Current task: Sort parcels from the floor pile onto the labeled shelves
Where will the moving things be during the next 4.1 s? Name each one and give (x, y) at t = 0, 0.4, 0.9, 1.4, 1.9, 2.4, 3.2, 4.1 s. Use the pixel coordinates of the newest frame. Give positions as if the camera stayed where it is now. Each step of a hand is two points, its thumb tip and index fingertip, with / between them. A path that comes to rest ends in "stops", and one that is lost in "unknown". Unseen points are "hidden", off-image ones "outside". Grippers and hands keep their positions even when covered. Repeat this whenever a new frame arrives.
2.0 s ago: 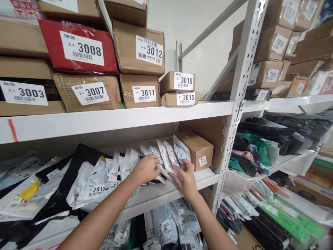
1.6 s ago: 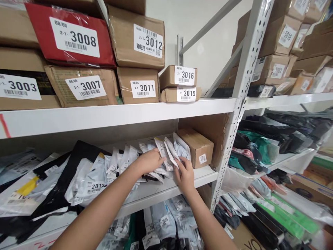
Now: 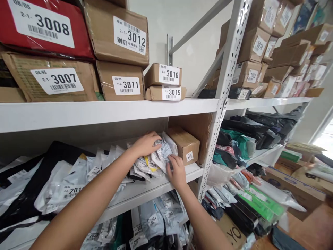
bunch of white and yellow mailer bags: (158, 156) (158, 156) (154, 159) (149, 159) (147, 157) (151, 158) (149, 159) (156, 160)
bunch of white labeled mailer bags: (88, 177) (88, 177) (88, 177) (88, 177) (95, 177) (94, 172) (94, 172) hidden
left hand: (160, 144)/(161, 140) (169, 153)/(164, 142) (163, 152)/(160, 144) (153, 141)/(150, 137) (129, 149)/(123, 147) (156, 156)/(146, 145) (161, 146)/(160, 145) outside/(198, 248)
right hand: (170, 164)/(168, 156) (170, 160)/(178, 148) (158, 156)/(168, 146) (163, 159)/(170, 146) (156, 166)/(166, 145) (162, 170)/(168, 146) (169, 153)/(169, 146) (210, 226)/(211, 221)

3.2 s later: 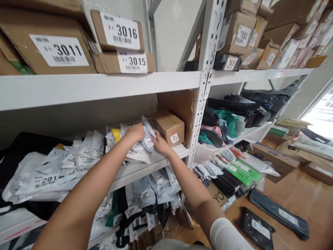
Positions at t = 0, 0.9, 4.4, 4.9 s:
stack of dark gray and white mailer bags: hidden hidden (174, 206) (199, 246)
left hand: (142, 131)/(142, 129) (177, 216)/(181, 212) (171, 208)/(169, 213) (173, 201)/(174, 198)
right hand: (152, 137)/(153, 130) (193, 196)/(194, 192) (176, 214)/(179, 204) outside

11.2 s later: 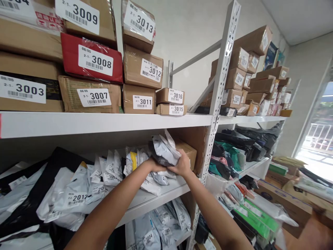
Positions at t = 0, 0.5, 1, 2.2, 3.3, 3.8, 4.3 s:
stack of dark gray and white mailer bags: (164, 150) (166, 148) (165, 155) (164, 153) (167, 159) stops
bunch of white labeled mailer bags: (96, 182) (96, 182) (96, 182) (96, 182) (96, 182) (96, 182) (106, 183)
right hand: (169, 165)/(174, 150) (171, 163)/(177, 144) (166, 152)/(169, 145) (164, 134)/(168, 142) (164, 151)/(164, 147) unknown

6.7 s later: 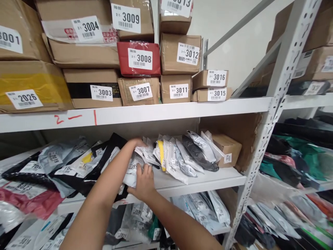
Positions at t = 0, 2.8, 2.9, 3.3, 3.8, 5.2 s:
stack of dark gray and white mailer bags: (202, 151) (201, 144) (201, 145) (201, 147) (197, 145) (197, 148)
bunch of white labeled mailer bags: (139, 163) (178, 152) stops
right hand: (128, 189)/(138, 164) (204, 157)/(218, 140) (203, 157)/(215, 139) (203, 157)/(211, 144) (198, 160)/(208, 146) (197, 157)/(215, 142)

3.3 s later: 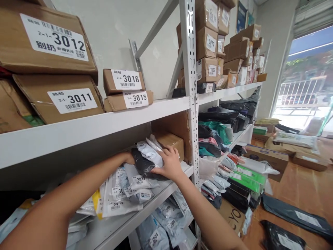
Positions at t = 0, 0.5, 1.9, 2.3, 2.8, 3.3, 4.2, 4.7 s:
stack of dark gray and white mailer bags: (149, 158) (144, 157) (145, 161) (147, 160) (143, 161) (142, 156) (146, 157) (146, 155)
bunch of white and yellow mailer bags: (124, 190) (124, 190) (124, 190) (124, 190) (116, 187) (116, 181) stops
right hand: (149, 172)/(156, 152) (145, 177)/(153, 156) (142, 174)/(158, 150) (160, 157)/(161, 150) (147, 171)/(153, 154) (146, 171)/(150, 152) (161, 155)/(155, 151) (151, 166)/(151, 149)

